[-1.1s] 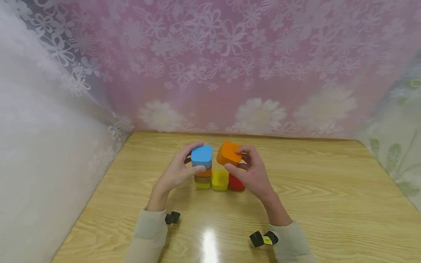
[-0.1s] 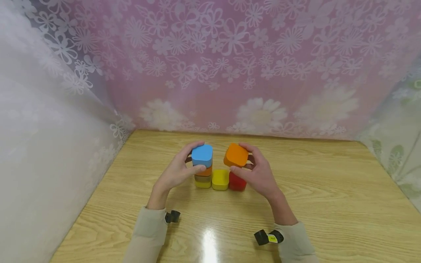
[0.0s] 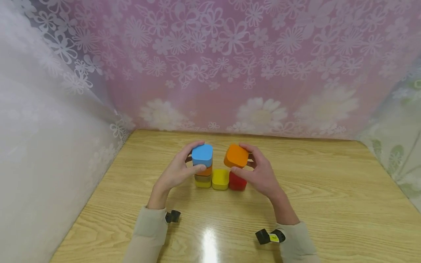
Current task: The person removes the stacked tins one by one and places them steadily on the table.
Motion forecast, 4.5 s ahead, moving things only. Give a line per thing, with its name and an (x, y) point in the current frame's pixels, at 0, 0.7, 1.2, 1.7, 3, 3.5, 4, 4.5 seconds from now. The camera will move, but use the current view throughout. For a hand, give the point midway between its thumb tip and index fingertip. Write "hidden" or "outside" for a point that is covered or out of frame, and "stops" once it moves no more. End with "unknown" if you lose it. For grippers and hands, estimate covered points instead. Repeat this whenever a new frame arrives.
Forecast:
orange tin: (236, 156) (246, 159) (254, 163) (259, 169) (258, 176) (256, 178) stops
right hand: (240, 157) (249, 159) (256, 163) (262, 169) (261, 177) (259, 178) stops

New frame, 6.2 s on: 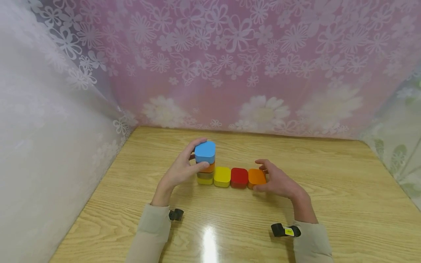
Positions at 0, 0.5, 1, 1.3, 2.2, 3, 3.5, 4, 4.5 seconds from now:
right hand: (258, 175) (256, 168) (250, 163) (246, 160) (219, 159) (209, 156) stops

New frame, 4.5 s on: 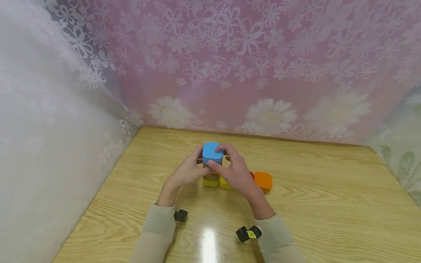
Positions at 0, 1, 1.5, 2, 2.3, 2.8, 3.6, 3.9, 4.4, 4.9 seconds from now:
blue tin: (212, 153) (221, 155) (229, 156) (237, 160) (243, 161) (259, 160) (276, 165) (279, 167) (283, 176) (282, 179)
right hand: (217, 157) (225, 159) (235, 162) (242, 166) (248, 166) (263, 163) (277, 165) (282, 167) (285, 174) (283, 178)

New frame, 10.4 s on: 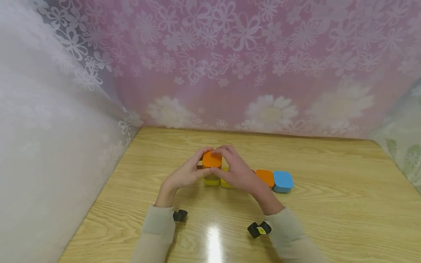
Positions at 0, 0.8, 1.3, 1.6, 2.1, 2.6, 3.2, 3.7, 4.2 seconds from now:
orange tin: (212, 160) (212, 161) (212, 162) (212, 161) (212, 161) (213, 161) (216, 161) (225, 163) (233, 166)
left hand: (218, 158) (218, 160) (220, 166) stops
right hand: (215, 163) (215, 163) (215, 164) (215, 163) (215, 164) (216, 164) (219, 165) (227, 166) (236, 169)

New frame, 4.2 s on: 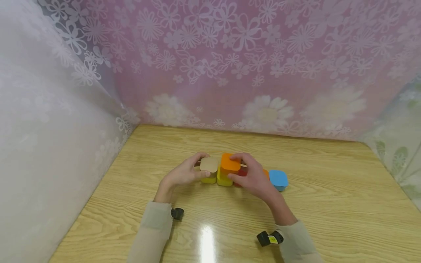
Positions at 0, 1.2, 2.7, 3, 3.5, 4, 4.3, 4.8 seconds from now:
orange tin: (230, 164) (248, 165) (290, 162) (297, 165) (298, 174) (297, 178) (295, 179) (293, 179)
right hand: (233, 167) (251, 168) (294, 161) (300, 164) (301, 173) (298, 177) (296, 179) (294, 179)

